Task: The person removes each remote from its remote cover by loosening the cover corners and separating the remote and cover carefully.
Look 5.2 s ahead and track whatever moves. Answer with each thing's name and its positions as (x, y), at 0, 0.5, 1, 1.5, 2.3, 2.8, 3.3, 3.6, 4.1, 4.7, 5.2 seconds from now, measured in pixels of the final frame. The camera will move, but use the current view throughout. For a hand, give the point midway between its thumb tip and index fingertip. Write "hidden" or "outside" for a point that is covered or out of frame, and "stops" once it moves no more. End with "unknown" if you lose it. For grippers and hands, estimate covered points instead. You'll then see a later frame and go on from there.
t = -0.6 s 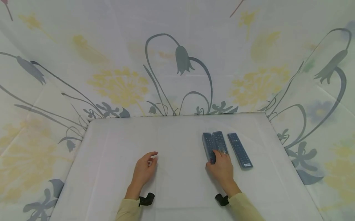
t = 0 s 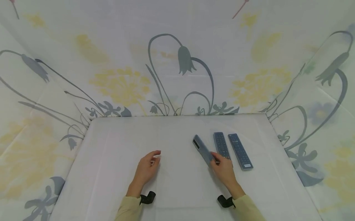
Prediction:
black remote control: (204, 151) (200, 153) (200, 154) (197, 154) (189, 151) (189, 153) (188, 153) (188, 153) (191, 151) (192, 150) (187, 151)
translucent silicone remote cover: (204, 151) (200, 153) (200, 154) (197, 154) (189, 151) (189, 153) (188, 153) (188, 153) (192, 150) (193, 150) (188, 152)
left hand: (162, 154) (166, 154) (175, 152) (192, 149) (193, 149) (190, 149) (188, 147) (187, 146) (187, 156) (179, 147) (178, 143)
right hand: (213, 155) (212, 151) (212, 149) (206, 149) (196, 146) (195, 148) (193, 147) (193, 147) (204, 144) (208, 146) (200, 155)

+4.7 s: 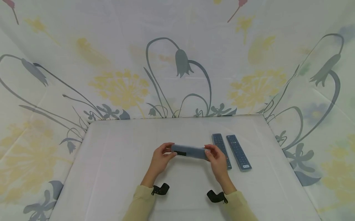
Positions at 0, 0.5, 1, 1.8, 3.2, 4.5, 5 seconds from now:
black remote control: (191, 152) (186, 153) (186, 156) stops
translucent silicone remote cover: (191, 152) (187, 153) (187, 158) (185, 161) stops
left hand: (178, 148) (176, 144) (182, 148) (187, 151) (185, 153) (182, 151) (182, 148)
right hand: (206, 147) (199, 156) (195, 160) (191, 153) stops

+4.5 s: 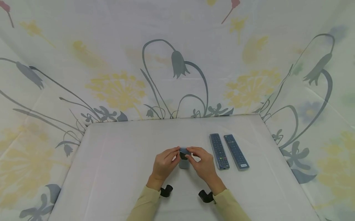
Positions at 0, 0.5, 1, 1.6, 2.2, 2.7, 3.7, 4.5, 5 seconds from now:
right hand: (188, 152) (188, 151) (188, 152) (188, 151) (188, 150) (190, 148) (188, 149) (194, 146) (193, 146)

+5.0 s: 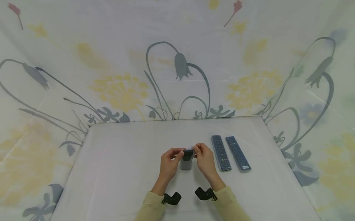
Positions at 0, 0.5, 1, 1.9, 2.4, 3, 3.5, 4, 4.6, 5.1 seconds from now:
left hand: (185, 151) (186, 151) (185, 150) (183, 151) (181, 151) (182, 153) (182, 153) (180, 155) stops
right hand: (195, 147) (194, 146) (194, 149) (195, 149) (194, 152) (195, 153) (193, 154) (194, 155) stops

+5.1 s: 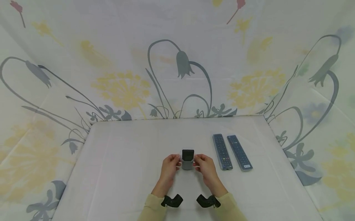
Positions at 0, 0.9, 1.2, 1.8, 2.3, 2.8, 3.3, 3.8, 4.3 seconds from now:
left hand: (182, 155) (181, 159) (181, 159) (182, 161) (182, 163) stops
right hand: (196, 156) (196, 158) (195, 158) (195, 160) (196, 161) (196, 163) stops

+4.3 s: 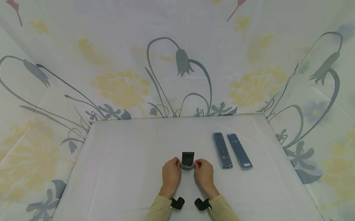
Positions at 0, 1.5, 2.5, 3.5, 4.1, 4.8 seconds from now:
black remote control: (188, 160) (190, 158) (191, 153) (192, 153) (188, 149) (196, 151)
translucent silicone remote cover: (187, 168) (188, 166) (188, 162) (188, 162) (187, 160) (183, 154)
left hand: (182, 163) (183, 162) (184, 158) (185, 156) (184, 156) (183, 155)
right hand: (196, 163) (197, 161) (197, 160) (197, 158) (197, 153) (195, 152)

